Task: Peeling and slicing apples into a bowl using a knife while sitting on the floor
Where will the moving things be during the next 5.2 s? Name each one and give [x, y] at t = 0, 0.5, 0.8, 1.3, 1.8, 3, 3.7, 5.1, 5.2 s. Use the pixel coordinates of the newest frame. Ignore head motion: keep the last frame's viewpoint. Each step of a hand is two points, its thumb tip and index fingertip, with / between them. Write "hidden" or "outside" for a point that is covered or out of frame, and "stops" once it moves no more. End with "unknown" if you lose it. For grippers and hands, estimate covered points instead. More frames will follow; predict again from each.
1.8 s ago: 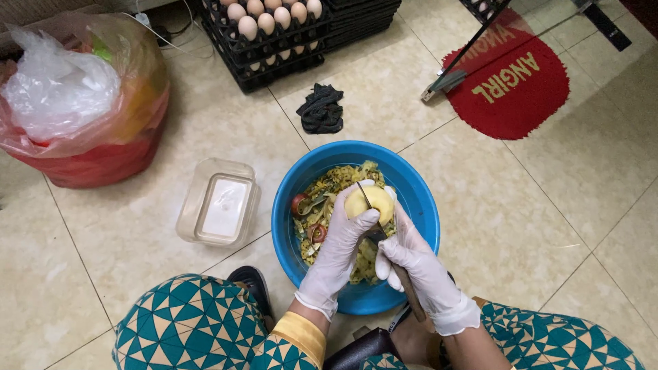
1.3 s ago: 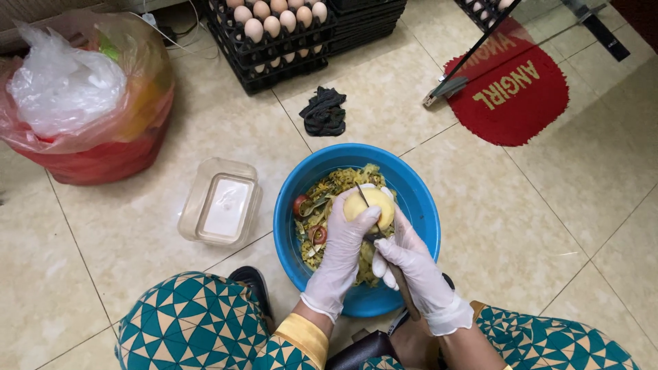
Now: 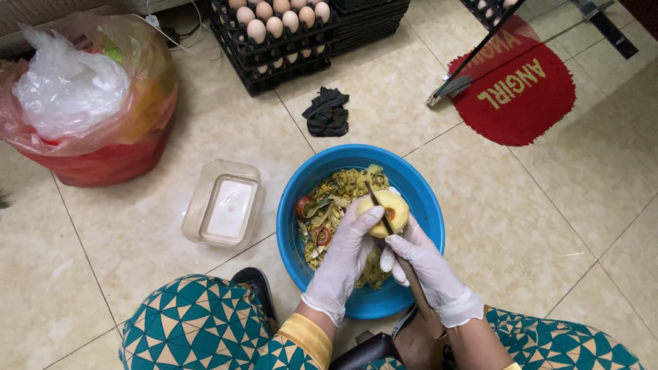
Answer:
wooden-handled knife: [398, 250] [398, 244] [406, 238] [389, 242] [390, 240] [390, 248] [382, 249] [381, 283] [382, 278]
peeled apple: [383, 212] [370, 203] [375, 204] [371, 206] [372, 207] [373, 210] [371, 212] [372, 252] [372, 248]
left hand: [381, 209]/[387, 194] [345, 194]/[363, 184] [349, 195]/[367, 177] [347, 196]/[364, 178] [348, 197]/[362, 177] [347, 198]/[370, 182] [375, 208]/[371, 185] [372, 246]/[372, 240] [371, 242]/[371, 237]
right hand: [390, 235]/[390, 199] [398, 243]/[381, 206] [406, 236]/[394, 195] [385, 239]/[381, 193] [385, 239]/[380, 193] [385, 242]/[384, 198] [375, 237]/[379, 201] [375, 268]/[379, 237] [375, 262]/[375, 235]

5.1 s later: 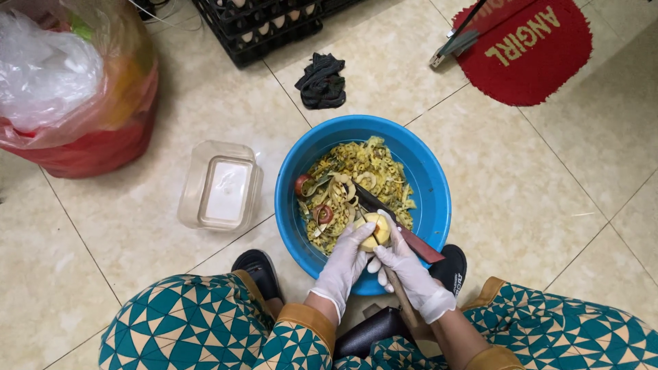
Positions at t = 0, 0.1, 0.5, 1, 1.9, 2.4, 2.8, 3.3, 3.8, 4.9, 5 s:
wooden-handled knife: [382, 262] [383, 257] [362, 221] [360, 211] [370, 209] [384, 204] [397, 217] [398, 239] [403, 210] [409, 194] [403, 195]
peeled apple: [372, 230] [372, 227] [347, 193] hidden hidden hidden hidden hidden hidden hidden hidden
peeled apple wedge: hidden hidden hidden [337, 203] [325, 190] [319, 187] [348, 184] [366, 207] [393, 184] [368, 143] [376, 140]
left hand: [372, 224]/[373, 218] [371, 221]/[371, 215] [336, 186]/[333, 190] [338, 187]/[327, 185] [310, 178]/[322, 175] [293, 176]/[329, 174] [336, 152]/[349, 169] [360, 151]/[372, 175] [386, 121]/[401, 165] [374, 157]/[371, 133] [371, 152]/[373, 112]
right hand: [376, 248]/[380, 215] [376, 241]/[375, 213] [357, 201]/[350, 203] [350, 192]/[349, 190] [358, 189]/[363, 172] [371, 183]/[382, 160] [370, 227]/[375, 156] [368, 249]/[374, 194] [386, 224]/[381, 150] [385, 209]/[392, 135] [377, 210]/[391, 137]

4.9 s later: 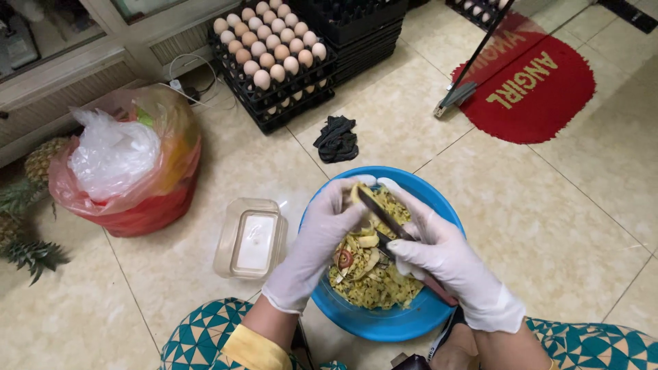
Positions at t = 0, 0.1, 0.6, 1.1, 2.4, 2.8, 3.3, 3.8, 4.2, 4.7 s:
wooden-handled knife: [402, 235] [398, 236] [390, 240] [382, 238] [394, 257] [407, 295] [416, 288] [416, 273] [419, 272] [394, 241]
peeled apple wedge: [359, 195] [361, 193] [362, 204] [358, 209] [358, 222] [290, 208] [270, 229] [252, 247] stops
peeled apple wedge: hidden hidden hidden hidden hidden [352, 228] [352, 228] [359, 223] [364, 220] [366, 215]
left hand: [370, 205]/[368, 184] [367, 201]/[366, 168] [370, 208]/[364, 179] [368, 213]/[363, 191] [363, 234]/[359, 207] [296, 213]/[287, 203] [263, 233]/[242, 204] [374, 225]/[358, 209] [364, 224]/[355, 211] [366, 207]/[369, 204]
right hand: [382, 249]/[384, 185] [375, 251]/[384, 187] [361, 254]/[371, 203] [365, 249]/[381, 195] [375, 234]/[370, 213] [385, 270]/[380, 267] [397, 258]/[393, 253] [405, 244]/[396, 239] [410, 242]/[399, 236] [385, 246]/[392, 210]

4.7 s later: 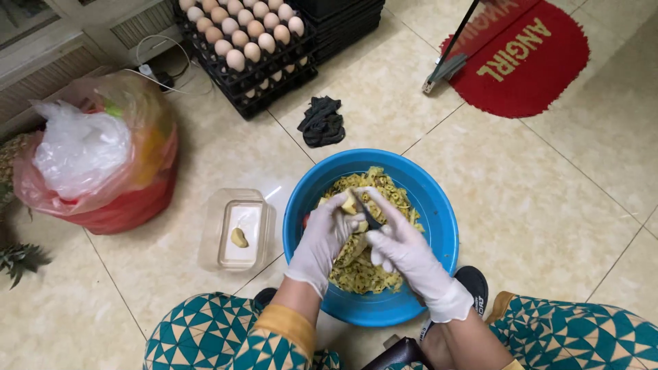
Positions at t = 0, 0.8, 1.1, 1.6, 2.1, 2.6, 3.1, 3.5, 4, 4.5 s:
wooden-handled knife: [377, 228] [368, 251] [365, 251] [367, 247] [366, 242] [372, 241] [371, 239] [364, 241] [365, 243] [384, 249]
peeled apple wedge: [349, 201] [336, 224] [334, 226] [334, 229] [337, 225] [343, 208] [340, 215] [337, 212] [340, 217] [310, 217]
left hand: [350, 192]/[353, 189] [346, 211]/[351, 210] [348, 209]/[355, 218] [343, 210]/[357, 205] [342, 212]/[357, 198] [352, 214]/[344, 183] [350, 219]/[342, 197] [352, 222]/[332, 193] [349, 220]/[335, 193] [320, 227]/[309, 200]
right hand: [366, 234]/[375, 195] [346, 264]/[350, 218] [348, 265]/[354, 206] [351, 257]/[354, 209] [353, 244]/[355, 207] [352, 256]/[361, 199] [348, 246]/[356, 202] [343, 243]/[349, 198] [346, 230]/[349, 207] [373, 220]/[364, 211]

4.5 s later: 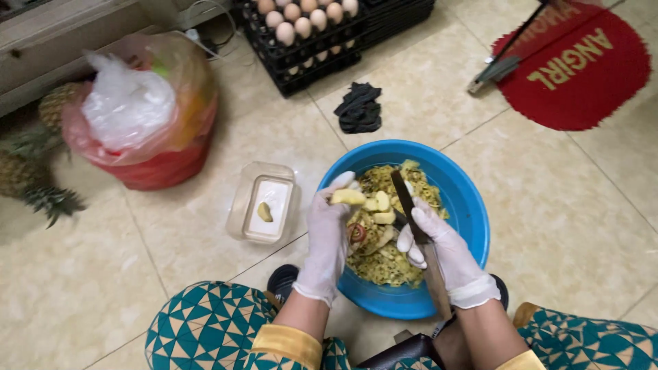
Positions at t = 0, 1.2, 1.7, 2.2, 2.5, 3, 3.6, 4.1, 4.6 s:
wooden-handled knife: [422, 238] [410, 268] [410, 221] [408, 244] [404, 247] [400, 244] [404, 242] [410, 232] [409, 232]
peeled apple wedge: [347, 196] [258, 227] stops
peeled apple wedge: [370, 205] hidden [396, 174] [404, 225] [389, 229] [386, 223] [390, 221] [412, 207] [404, 199]
left hand: [356, 208]/[348, 180] [356, 195]/[353, 189] [375, 175]/[386, 170] [381, 190]/[391, 189] [380, 193]/[379, 194] [376, 198]/[393, 192] [385, 201]/[402, 189] [400, 206]/[368, 145] [393, 202]/[387, 173]
right hand: [415, 208]/[404, 198] [395, 241]/[391, 221] [392, 227]/[400, 183] [378, 248]/[391, 201] [376, 250]/[387, 206] [380, 256]/[390, 198] [390, 240]/[392, 204] [391, 244]/[404, 190] [386, 240]/[400, 194]

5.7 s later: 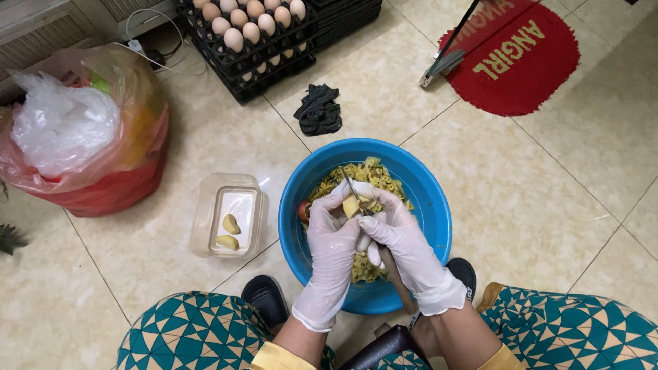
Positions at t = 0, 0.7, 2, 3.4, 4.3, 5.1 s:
wooden-handled knife: [374, 232] [383, 287] [406, 244] [381, 234] [382, 235] [380, 230]
peeled apple wedge: [352, 206] [222, 219] [218, 237] stops
peeled apple wedge: hidden [334, 203] [338, 198] [357, 219] [366, 205] [360, 206]
left hand: [356, 212]/[342, 194] [230, 218]/[196, 208] [330, 194]/[341, 183] [358, 208]/[370, 195] [370, 211]/[363, 182] [359, 214]/[354, 194]
right hand: [357, 218]/[357, 192] [358, 260]/[364, 242] [397, 223]/[389, 197] [366, 241]/[366, 204] [360, 245]/[371, 196] [361, 231]/[369, 190]

